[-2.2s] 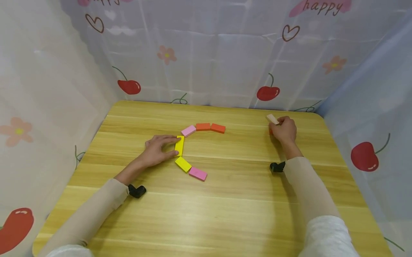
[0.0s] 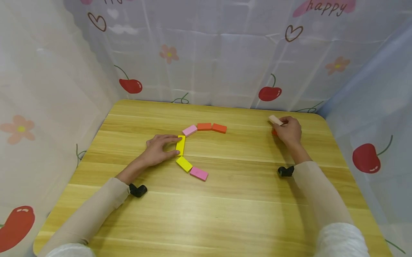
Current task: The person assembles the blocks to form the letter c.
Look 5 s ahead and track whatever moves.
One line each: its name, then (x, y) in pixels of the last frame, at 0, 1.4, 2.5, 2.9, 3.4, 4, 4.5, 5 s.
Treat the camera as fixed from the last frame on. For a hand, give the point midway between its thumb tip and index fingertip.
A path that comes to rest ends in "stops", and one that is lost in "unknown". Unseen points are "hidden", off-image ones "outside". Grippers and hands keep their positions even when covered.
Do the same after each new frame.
plain wooden block: (276, 121) (263, 134) (247, 149) (243, 153) (236, 159) (229, 167) (224, 172) (221, 175)
right hand: (279, 122) (267, 136) (251, 151) (247, 155) (240, 161) (233, 168) (228, 174) (225, 176)

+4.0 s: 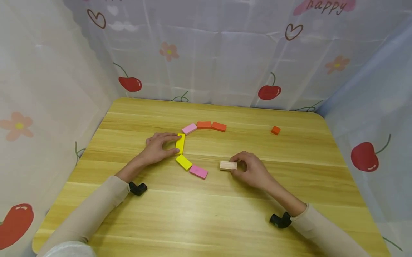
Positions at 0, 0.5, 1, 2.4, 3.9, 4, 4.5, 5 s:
plain wooden block: (229, 166) (223, 170) (220, 173) (217, 174) stops
right hand: (232, 166) (228, 172) (225, 174) (222, 175) (231, 172) (233, 170) (253, 151) (273, 138)

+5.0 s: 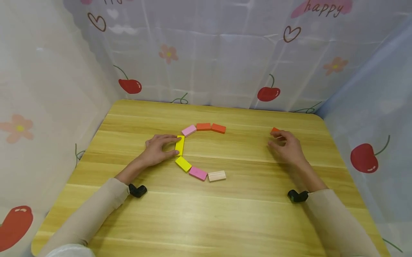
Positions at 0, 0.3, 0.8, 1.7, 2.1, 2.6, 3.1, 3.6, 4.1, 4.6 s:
small orange square block: (274, 131) (274, 131) (277, 132) (276, 133) (275, 133) (274, 135) (271, 138) (267, 142) (261, 146) (256, 152)
right hand: (272, 139) (279, 136) (281, 133) (279, 133) (279, 133) (277, 135) (275, 138) (269, 141) (263, 146) (259, 152)

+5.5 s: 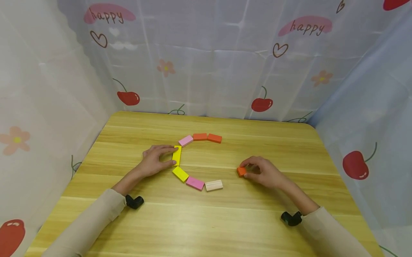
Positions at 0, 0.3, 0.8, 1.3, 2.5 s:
small orange square block: (241, 171) (238, 175) (234, 179) (230, 181) (226, 180)
right hand: (244, 171) (241, 175) (236, 179) (232, 180) (229, 180)

